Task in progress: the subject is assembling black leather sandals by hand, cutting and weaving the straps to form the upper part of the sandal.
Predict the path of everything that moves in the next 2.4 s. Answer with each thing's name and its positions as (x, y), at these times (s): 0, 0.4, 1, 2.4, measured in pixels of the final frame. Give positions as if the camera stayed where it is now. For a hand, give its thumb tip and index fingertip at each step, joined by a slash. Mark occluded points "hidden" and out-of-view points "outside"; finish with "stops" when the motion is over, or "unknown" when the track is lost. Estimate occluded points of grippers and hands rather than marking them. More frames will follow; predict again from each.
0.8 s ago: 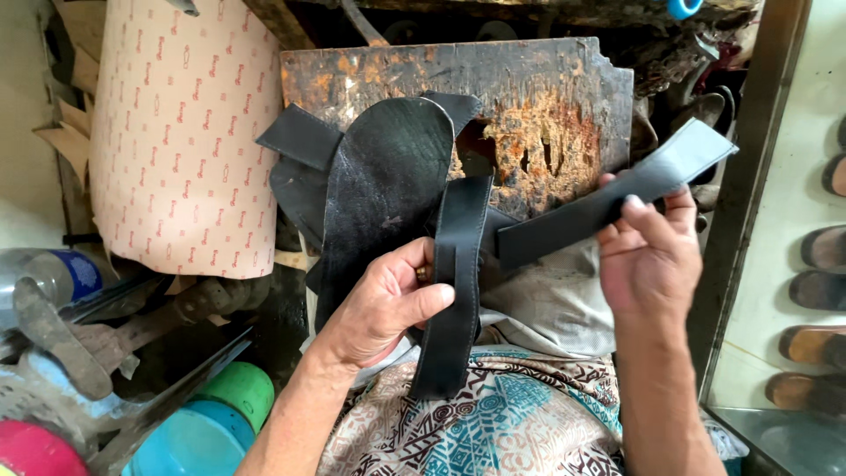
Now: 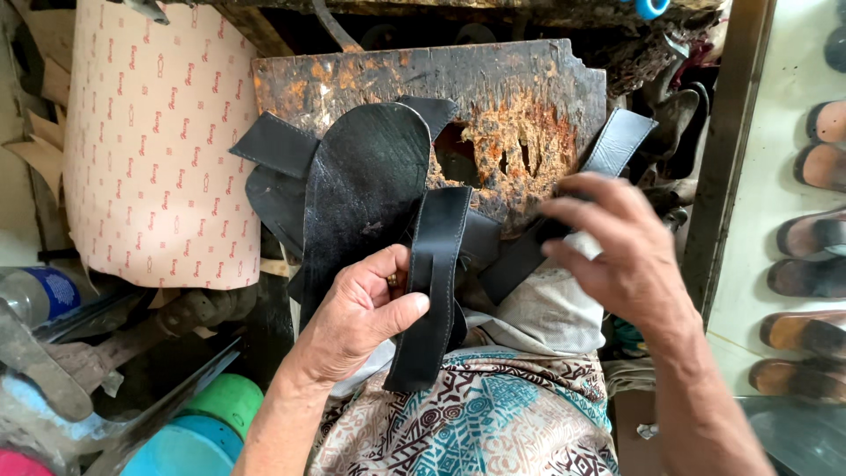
black leather strap with stitched loop: (431, 288) (426, 288) (445, 277) (468, 287)
plain black leather strap: (568, 212) (564, 244) (606, 303) (497, 294)
left hand: (427, 302)/(435, 288) (421, 298)/(423, 290) (436, 284)/(454, 275) (445, 283)/(441, 261)
right hand: (543, 247)/(541, 206) (571, 265)/(566, 239) (631, 309)/(616, 288) (498, 285)/(514, 305)

